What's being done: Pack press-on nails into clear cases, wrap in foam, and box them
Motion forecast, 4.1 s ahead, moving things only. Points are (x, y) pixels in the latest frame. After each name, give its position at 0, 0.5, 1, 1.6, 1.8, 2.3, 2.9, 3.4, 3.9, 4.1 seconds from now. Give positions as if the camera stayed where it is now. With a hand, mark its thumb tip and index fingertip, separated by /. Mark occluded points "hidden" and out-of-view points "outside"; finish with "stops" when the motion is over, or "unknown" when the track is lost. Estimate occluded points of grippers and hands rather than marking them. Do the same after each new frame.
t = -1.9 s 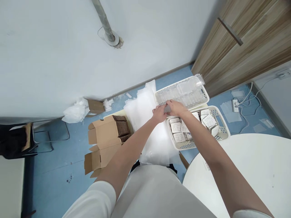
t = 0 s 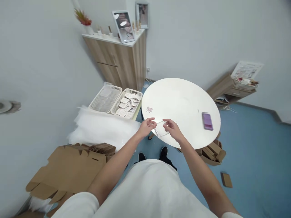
clear hinged plastic case: (161, 129) (185, 126) (193, 128) (195, 128) (195, 129) (195, 127) (193, 124) (190, 124) (185, 123) (184, 123)
left hand: (157, 125)/(155, 120) (184, 125)/(180, 122) (194, 124)/(190, 122) (195, 135)/(194, 122) (195, 135)/(194, 123) (193, 134)/(191, 121) (190, 131)/(188, 125) (187, 130)/(183, 124) (182, 128)/(181, 125) (180, 128)/(179, 124)
right hand: (165, 125)/(163, 121) (193, 129)/(192, 128) (199, 136)/(197, 128) (199, 136)/(200, 128) (199, 136)/(200, 128) (200, 133)/(200, 125) (202, 120)/(195, 122) (198, 128)/(195, 126) (192, 129)/(189, 126) (190, 128)/(188, 125)

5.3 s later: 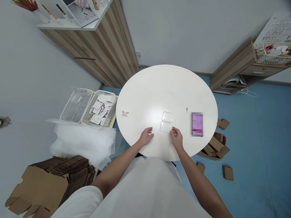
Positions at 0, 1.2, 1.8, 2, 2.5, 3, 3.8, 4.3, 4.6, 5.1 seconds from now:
clear hinged plastic case: (166, 122) (166, 122) (166, 122) (166, 122) (166, 122) (166, 122) (167, 121) (166, 122) (162, 125) (148, 135)
card of press-on nails: (125, 113) (124, 114) (135, 123) (150, 128) (164, 133) (167, 127) (166, 127) (165, 127) (161, 130) (145, 141)
left hand: (153, 135)/(152, 128) (123, 118)/(124, 110) (133, 127)/(135, 117) (145, 132)/(147, 122) (158, 136)/(161, 127) (161, 132)/(164, 123) (161, 132)/(163, 121) (160, 132)/(162, 129) (156, 132)/(156, 127) (139, 142)/(142, 136)
right hand: (171, 132)/(172, 127) (128, 119)/(130, 112) (141, 128)/(143, 119) (153, 134)/(155, 123) (167, 138)/(167, 128) (168, 133)/(170, 124) (168, 133)/(170, 123) (168, 133)/(170, 124) (164, 135)/(167, 126) (156, 136)/(155, 132)

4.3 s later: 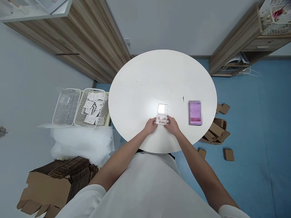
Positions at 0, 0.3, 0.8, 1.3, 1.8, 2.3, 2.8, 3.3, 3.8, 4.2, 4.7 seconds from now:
clear hinged plastic case: (162, 114) (158, 118) (142, 131) (133, 139) (136, 139) (148, 139) (152, 137) (140, 131) (117, 113) (114, 105) (115, 106)
card of press-on nails: (161, 120) (157, 123) (140, 136) (131, 142) (136, 139) (148, 139) (152, 137) (140, 132) (116, 113) (114, 106) (115, 106)
left hand: (157, 125)/(159, 122) (152, 126)/(152, 121) (133, 139)/(136, 132) (126, 143)/(130, 136) (129, 141)/(133, 135) (142, 146)/(145, 141) (150, 143)/(151, 145) (137, 138)/(136, 128) (117, 120)/(114, 111) (116, 114)/(112, 105) (115, 114)/(111, 105)
right hand: (165, 125)/(167, 116) (161, 128)/(163, 119) (150, 131)/(149, 127) (138, 140)/(139, 134) (142, 143)/(146, 135) (151, 145)/(156, 134) (156, 142)/(161, 131) (142, 137)/(147, 126) (117, 116)/(122, 109) (114, 110)/(117, 105) (116, 112)/(122, 104)

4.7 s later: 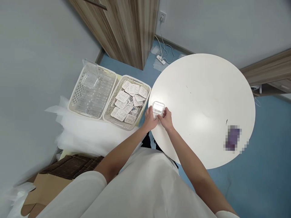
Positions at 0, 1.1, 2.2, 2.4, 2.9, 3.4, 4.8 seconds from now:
white foam wrapping sheet: hidden hidden (97, 139) (97, 139) (95, 140) (92, 144) (166, 147)
left hand: (158, 118)/(153, 106) (157, 159)/(154, 150) (129, 160)/(126, 152) (128, 153)/(124, 147) (114, 150)/(120, 150) (109, 157)/(115, 152) (158, 149)/(150, 137)
right hand: (159, 116)/(164, 108) (168, 155)/(166, 147) (134, 143)/(133, 134) (130, 139)/(128, 135) (118, 154)/(114, 144) (116, 167)/(114, 153) (191, 154)/(188, 147)

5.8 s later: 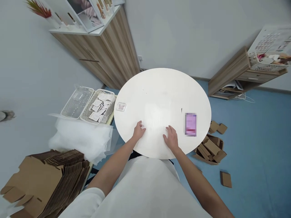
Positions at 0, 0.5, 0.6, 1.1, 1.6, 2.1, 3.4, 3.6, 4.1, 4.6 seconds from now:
clear hinged plastic case: (121, 107) (121, 107) (121, 107) (121, 107) (122, 108) (135, 114) (155, 135) (155, 135) (155, 135) (154, 138)
card of press-on nails: (121, 107) (121, 107) (121, 107) (121, 107) (122, 108) (135, 114) (155, 135) (155, 135) (155, 135) hidden
left hand: (145, 129)/(141, 122) (151, 138)/(150, 127) (151, 138)/(150, 128) (125, 118)/(123, 112) (119, 111)/(119, 108) (129, 118)/(132, 113) (146, 151)/(148, 143) (144, 146)/(147, 145) (141, 141)/(144, 141) (144, 136)/(147, 131)
right hand: (165, 135)/(165, 129) (159, 138)/(161, 129) (160, 139)/(161, 129) (135, 121)/(138, 116) (121, 110)/(125, 108) (136, 119)/(137, 114) (158, 148)/(157, 148) (158, 149)/(157, 150) (161, 150)/(160, 149) (163, 142)/(162, 143)

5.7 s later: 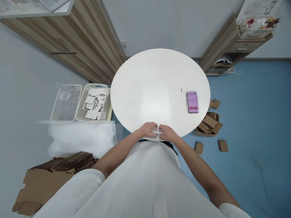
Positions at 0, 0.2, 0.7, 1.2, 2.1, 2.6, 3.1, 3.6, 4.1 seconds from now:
left hand: (156, 134)/(158, 129) (156, 130)/(157, 127) (151, 119)/(151, 117) (149, 121)/(152, 117) (154, 125)/(154, 123) (145, 117)/(145, 116) (154, 126)/(157, 117) (151, 115)/(151, 116) (156, 121)/(156, 113)
right hand: (162, 135)/(160, 131) (162, 131)/(160, 128) (162, 119)/(161, 116) (167, 120)/(165, 116) (161, 124)/(161, 122) (171, 114)/(173, 110) (161, 126)/(160, 120) (162, 115)/(163, 116) (166, 119)/(174, 113)

